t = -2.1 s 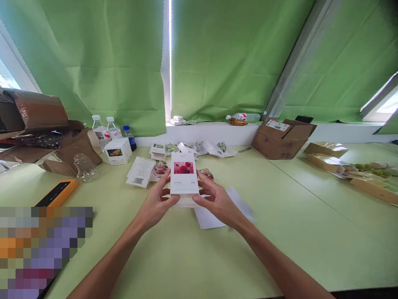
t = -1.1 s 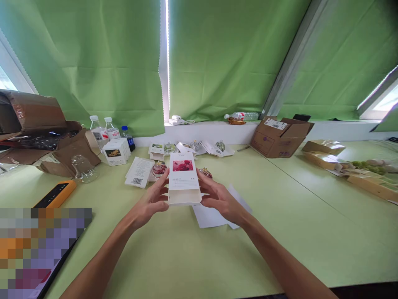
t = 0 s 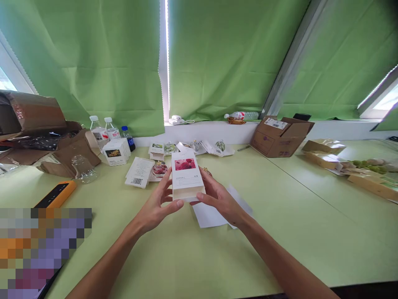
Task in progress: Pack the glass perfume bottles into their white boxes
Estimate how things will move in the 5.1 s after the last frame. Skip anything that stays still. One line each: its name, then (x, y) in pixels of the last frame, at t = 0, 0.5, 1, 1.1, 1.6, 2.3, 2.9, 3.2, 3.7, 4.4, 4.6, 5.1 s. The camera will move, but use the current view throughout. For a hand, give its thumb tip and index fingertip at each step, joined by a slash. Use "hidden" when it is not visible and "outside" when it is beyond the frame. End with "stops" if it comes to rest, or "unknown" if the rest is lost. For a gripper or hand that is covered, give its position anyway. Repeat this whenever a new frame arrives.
right hand: (198, 195)/(199, 163) (196, 205)/(200, 163) (198, 206)/(201, 163) (199, 205)/(201, 163) (204, 199)/(199, 163) (202, 194)/(200, 163) (202, 192)/(201, 164) (200, 188)/(199, 165) (199, 193)/(197, 166) stops

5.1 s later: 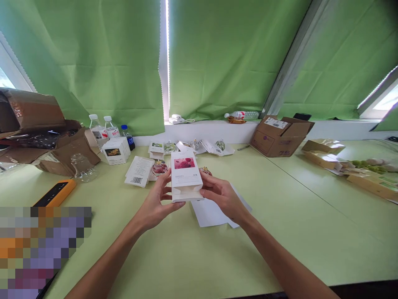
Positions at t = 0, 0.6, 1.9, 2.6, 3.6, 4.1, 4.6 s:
left hand: (185, 200)/(177, 169) (181, 193)/(177, 173) (176, 185)/(169, 169) (181, 193)/(177, 168) (182, 195)/(178, 167) stops

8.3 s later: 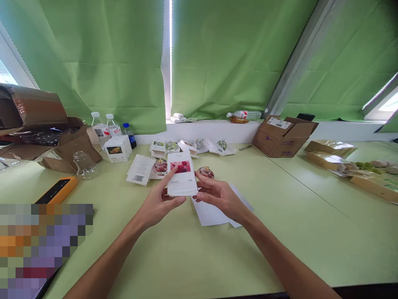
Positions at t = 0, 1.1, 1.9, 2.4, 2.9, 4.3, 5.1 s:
white box with pink flower picture: (182, 174) (181, 174) (182, 175) (182, 175) (183, 175) (186, 182) (185, 187)
left hand: (186, 197)/(178, 166) (186, 197)/(178, 167) (186, 195)/(179, 167) (187, 195)/(180, 168) (186, 195)/(182, 171) stops
right hand: (199, 194)/(194, 171) (197, 196)/(193, 173) (197, 197)/(193, 171) (196, 197)/(191, 172) (196, 195)/(191, 173) (192, 201)/(196, 167) (193, 206)/(193, 169)

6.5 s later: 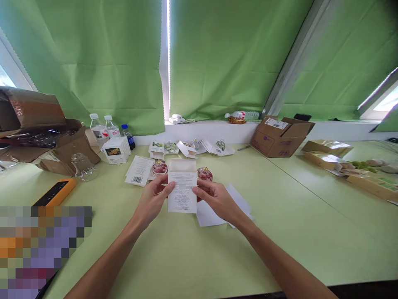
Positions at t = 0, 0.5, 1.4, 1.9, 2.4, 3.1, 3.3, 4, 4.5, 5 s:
white box with pink flower picture: (182, 189) (182, 189) (181, 198) (173, 207) (161, 216) (135, 208) (131, 206) stops
flat white cardboard insert: (221, 208) (221, 208) (221, 208) (221, 208) (218, 209) (205, 211) (201, 212) (189, 200) (176, 190) (175, 189)
left hand: (175, 183)/(176, 175) (175, 183)/(177, 178) (174, 182)/(170, 172) (171, 185)/(167, 177) (162, 192)/(162, 180) (159, 207)/(176, 193) (165, 199)/(176, 193) (171, 186)/(164, 170) (156, 174)/(151, 166) (149, 171)/(145, 165)
right hand: (196, 187)/(186, 183) (195, 189)/(185, 183) (194, 190)/(191, 181) (195, 190)/(190, 188) (207, 189)/(215, 203) (200, 198)/(206, 209) (197, 201)/(200, 211) (197, 190)/(195, 197) (203, 184)/(205, 175) (203, 186)/(196, 184)

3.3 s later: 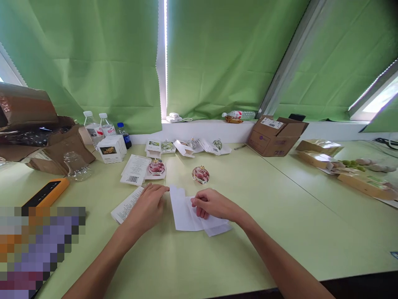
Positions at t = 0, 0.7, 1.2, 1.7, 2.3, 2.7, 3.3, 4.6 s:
flat white cardboard insert: (197, 212) (184, 200) (172, 189) (171, 189) (173, 176) (172, 177) (175, 176) (176, 178)
left hand: (161, 199)/(172, 192) (167, 185)/(161, 169) (152, 173)/(146, 165) (144, 170)/(141, 164) (171, 186)/(175, 184) (170, 188)/(176, 182) (167, 183)/(169, 194) (175, 189)/(183, 198)
right hand: (193, 200)/(196, 210) (193, 189)/(191, 196) (199, 183)/(201, 174) (199, 185)/(192, 183) (204, 177)/(196, 175) (204, 177)/(196, 176) (204, 182)/(196, 178) (202, 178)/(194, 181)

